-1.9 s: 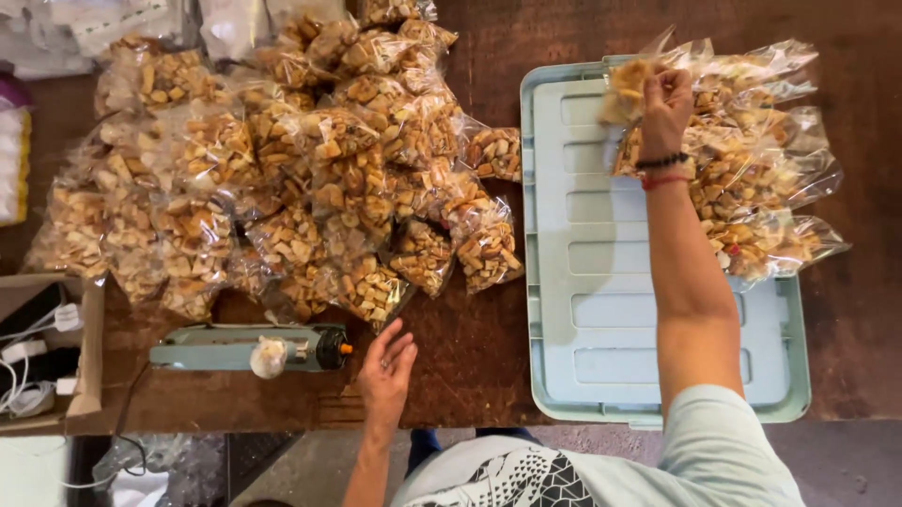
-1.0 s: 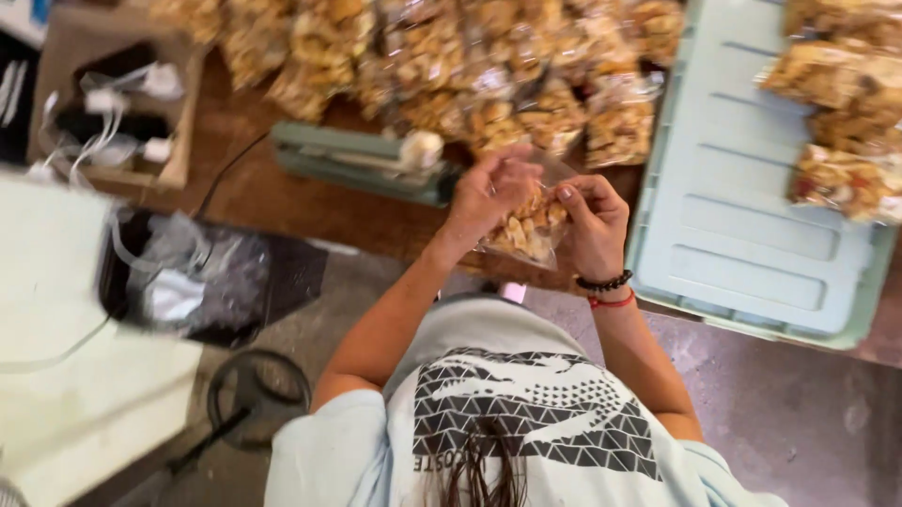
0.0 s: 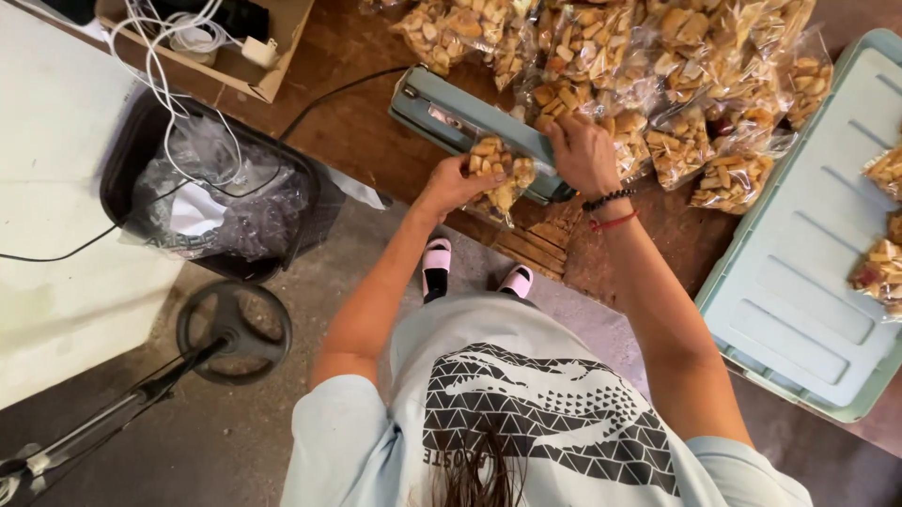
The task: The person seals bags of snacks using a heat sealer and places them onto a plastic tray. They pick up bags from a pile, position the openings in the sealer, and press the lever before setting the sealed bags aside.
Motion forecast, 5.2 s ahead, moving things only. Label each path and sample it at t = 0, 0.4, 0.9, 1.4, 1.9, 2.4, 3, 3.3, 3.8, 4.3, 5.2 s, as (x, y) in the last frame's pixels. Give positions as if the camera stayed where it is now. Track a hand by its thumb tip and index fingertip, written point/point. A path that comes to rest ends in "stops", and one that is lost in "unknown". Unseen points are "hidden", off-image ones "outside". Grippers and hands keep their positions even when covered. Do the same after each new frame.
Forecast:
teal heat sealer with lever: (479, 130) (480, 128) (475, 130) (480, 123) (499, 130) (499, 130) (499, 130) (499, 130) (499, 130) (499, 130) (514, 126)
clear bag of snacks: (499, 176) (506, 178) (502, 179) (496, 179) (585, 216) (668, 61) hidden hidden hidden hidden hidden
clear bag of snacks: (879, 275) (879, 275) (879, 275) (879, 275) (879, 275) (879, 275) (891, 285) (840, 266) (742, 240) (618, 242) (511, 167)
left hand: (500, 179)/(493, 170) (506, 182)/(494, 172) (503, 184)/(488, 175) (493, 188)/(486, 171) (570, 241)/(574, 211) (636, 124)/(595, 88) (665, 197)/(654, 147) (857, 275)/outside (766, 237)/(759, 215) (661, 247)/(664, 203) (519, 166)/(515, 158)
right hand: (552, 122)/(559, 132) (565, 126)/(560, 124) (563, 128)/(557, 125) (555, 105)/(548, 116) (686, 190)/(660, 182) (819, 299)/(821, 300) outside outside (820, 292)/(855, 292) (679, 239)/(709, 218) (582, 106)/(579, 110)

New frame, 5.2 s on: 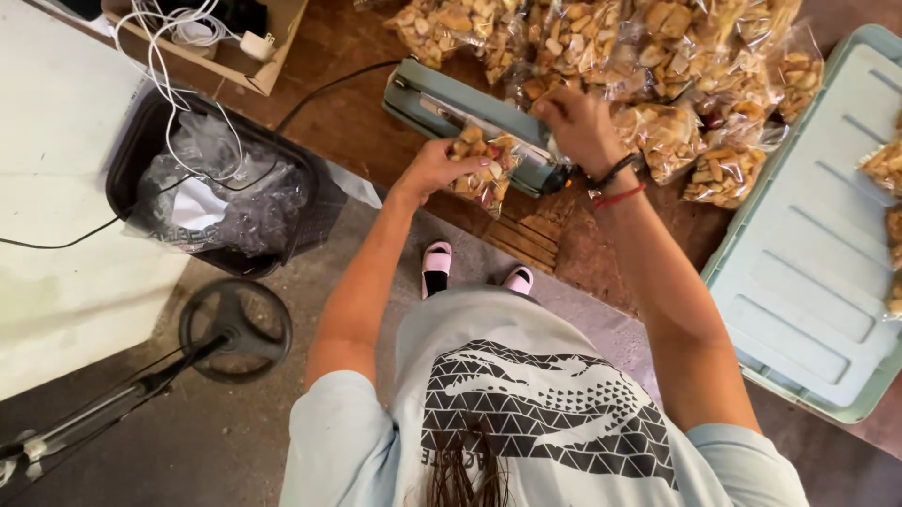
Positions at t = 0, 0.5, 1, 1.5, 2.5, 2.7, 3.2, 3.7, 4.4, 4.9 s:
teal heat sealer with lever: (475, 124) (461, 113) (452, 119) (486, 121) (460, 126) stops
clear bag of snacks: (483, 166) (483, 174) (466, 178) (476, 186) hidden hidden hidden hidden hidden hidden
clear bag of snacks: (895, 293) (895, 293) (895, 293) (895, 293) (895, 293) outside outside (772, 296) (674, 260) (684, 247)
left hand: (485, 164)/(483, 156) (483, 174)/(475, 164) (470, 176)/(464, 168) (484, 186)/(485, 177) (573, 61)/outside (557, 62)/(551, 6) (772, 214)/(822, 181) (802, 272)/(811, 271) (661, 237)/(650, 234) (678, 243)/(679, 232)
right hand: (547, 103)/(546, 107) (547, 111)/(546, 111) (533, 115)/(529, 117) (565, 109)/(558, 117) outside outside outside (795, 294)/(809, 287) (686, 260)/(699, 259) (703, 258)/(708, 246)

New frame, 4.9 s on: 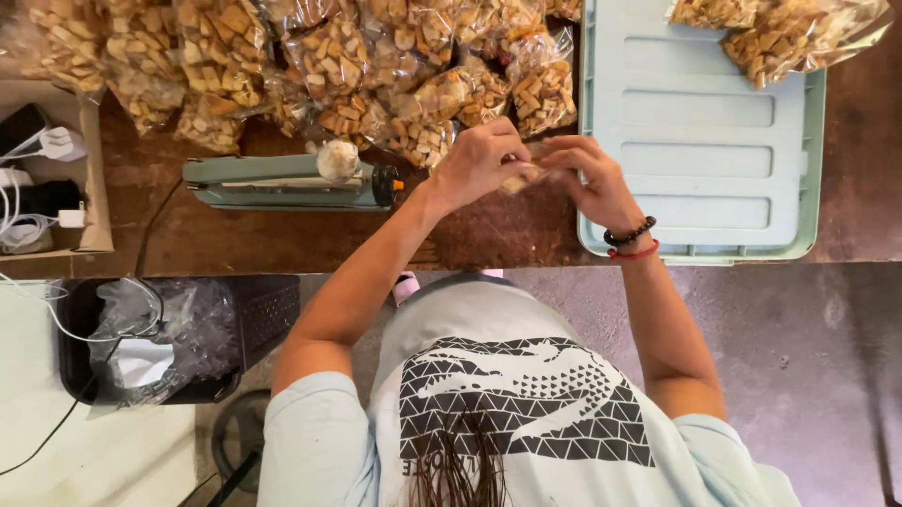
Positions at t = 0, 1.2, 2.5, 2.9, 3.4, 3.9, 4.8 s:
teal heat sealer with lever: (289, 182) (289, 182) (289, 182) (289, 182) (287, 146) (279, 146) (310, 160)
clear bag of snacks: (524, 172) (522, 169) (467, 206) (373, 191) (341, 182) (340, 186) (344, 205)
left hand: (525, 169)/(520, 158) (505, 157)/(496, 147) (470, 212)/(470, 194) (374, 195)/(377, 186) (343, 178)/(341, 173) (344, 183)/(338, 177) (346, 204)/(341, 194)
right hand: (551, 172)/(546, 159) (541, 155)/(531, 159) (481, 157)/(485, 163) (394, 105)/(394, 113) (347, 106)/(360, 109) (354, 100)/(351, 99) (364, 105)/(371, 112)

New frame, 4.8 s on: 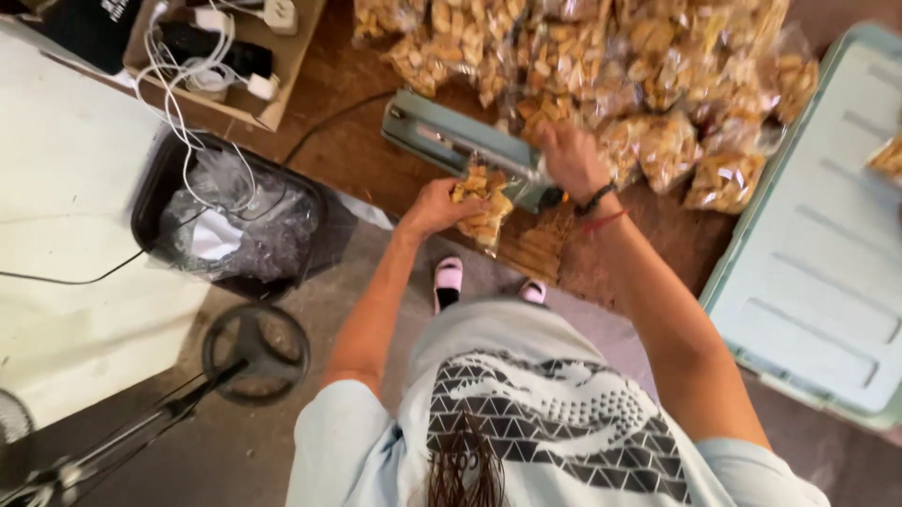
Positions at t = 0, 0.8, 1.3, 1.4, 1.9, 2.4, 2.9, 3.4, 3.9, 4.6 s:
clear bag of snacks: (482, 203) outside hidden hidden hidden hidden hidden hidden hidden hidden
clear bag of snacks: outside outside outside outside outside outside (727, 258) (598, 255) (545, 232) (510, 195)
left hand: (487, 204)/(479, 191) (636, 11)/outside (595, 117)/(586, 73) (596, 116)/(587, 75) (675, 143)/(682, 121) (862, 258)/outside (790, 318)/(830, 259) (610, 231)/(619, 231) (544, 240)/(546, 233) (503, 185)/(501, 182)
right hand: (548, 124)/(544, 132) (838, 233)/(831, 227) outside outside outside outside outside (656, 257)/(663, 247) (585, 198)/(584, 204) (557, 140)/(558, 147)

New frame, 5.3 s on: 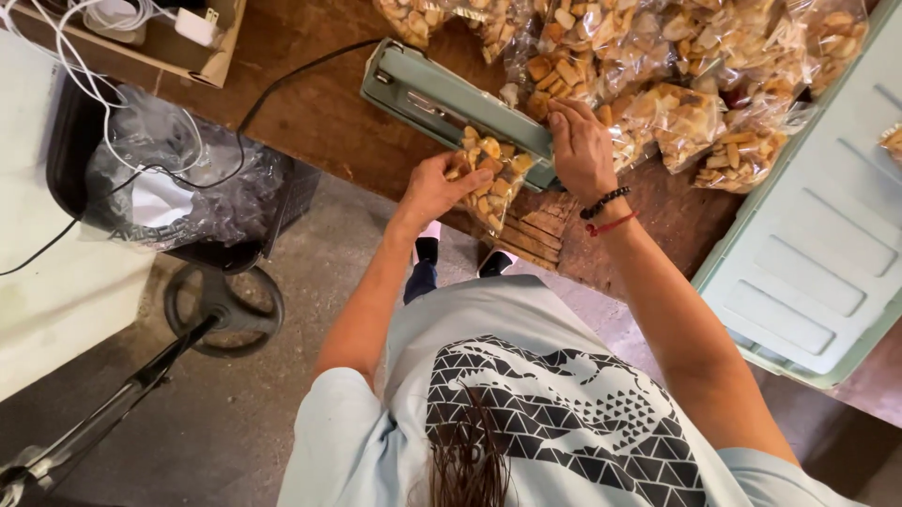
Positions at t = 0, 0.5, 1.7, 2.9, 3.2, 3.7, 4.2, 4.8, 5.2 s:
teal heat sealer with lever: (458, 110) (452, 128) (466, 132) stops
clear bag of snacks: (892, 142) (892, 142) (892, 142) (633, 219) (618, 223) (578, 233) (565, 236) (563, 238) (528, 212)
left hand: (489, 175)/(474, 165) (476, 177)/(477, 163) (697, 67)/outside (709, 216)/(712, 209) (663, 231)/(671, 224) (638, 232)/(647, 197) (614, 223)/(620, 195) (622, 243)/(628, 205) (555, 231)/(557, 206)
right hand: (559, 113)/(552, 102) (540, 111)/(537, 116) outside/(891, 216) (774, 254)/(774, 256) (672, 267)/(716, 237) (665, 242)/(673, 236) (644, 243)/(654, 247) (638, 242)/(634, 235) (600, 188)/(600, 195)

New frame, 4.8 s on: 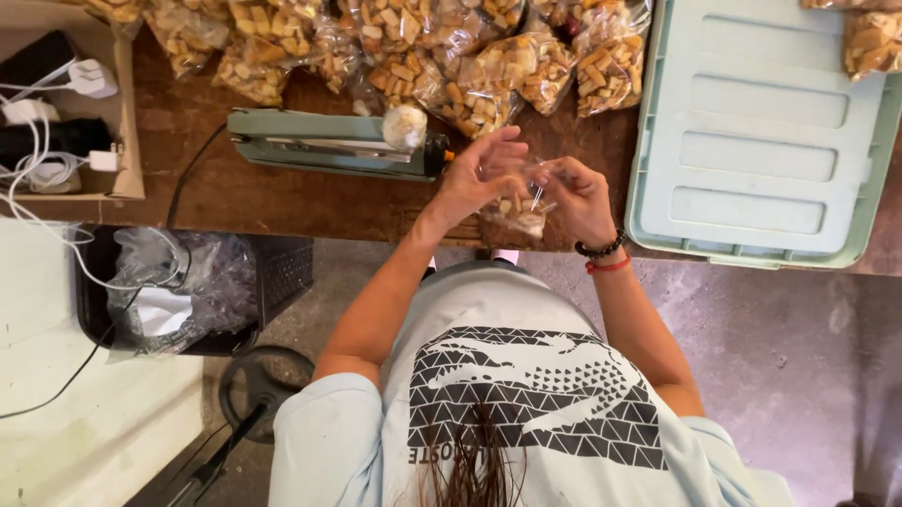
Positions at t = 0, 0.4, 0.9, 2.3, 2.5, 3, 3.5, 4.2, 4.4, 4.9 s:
teal heat sealer with lever: (335, 144) (335, 144) (335, 144) (333, 121) (341, 121) stops
clear bag of snacks: (520, 200) (480, 189) (415, 156) (414, 163) (404, 161) (397, 179) (407, 161) hidden hidden hidden
clear bag of snacks: (874, 44) (874, 44) (874, 44) (874, 44) (874, 44) (874, 44) (874, 44) (874, 44) (874, 44) outside
left hand: (520, 183)/(516, 145) (464, 196)/(466, 172) (387, 164)/(384, 152) (385, 188)/(392, 175) (388, 176)/(389, 167) (390, 217)/(387, 193) (392, 192)/(394, 157) outside (507, 33)/(513, 5) (513, 73)/(508, 41)
right hand: (541, 176)/(535, 171) (491, 140)/(496, 147) (433, 50)/(428, 67) (417, 76)/(417, 80) (416, 77)/(420, 83) (447, 40)/(433, 57) (560, 132)/(546, 135) (749, 127)/(749, 119) (886, 95)/(889, 104) outside

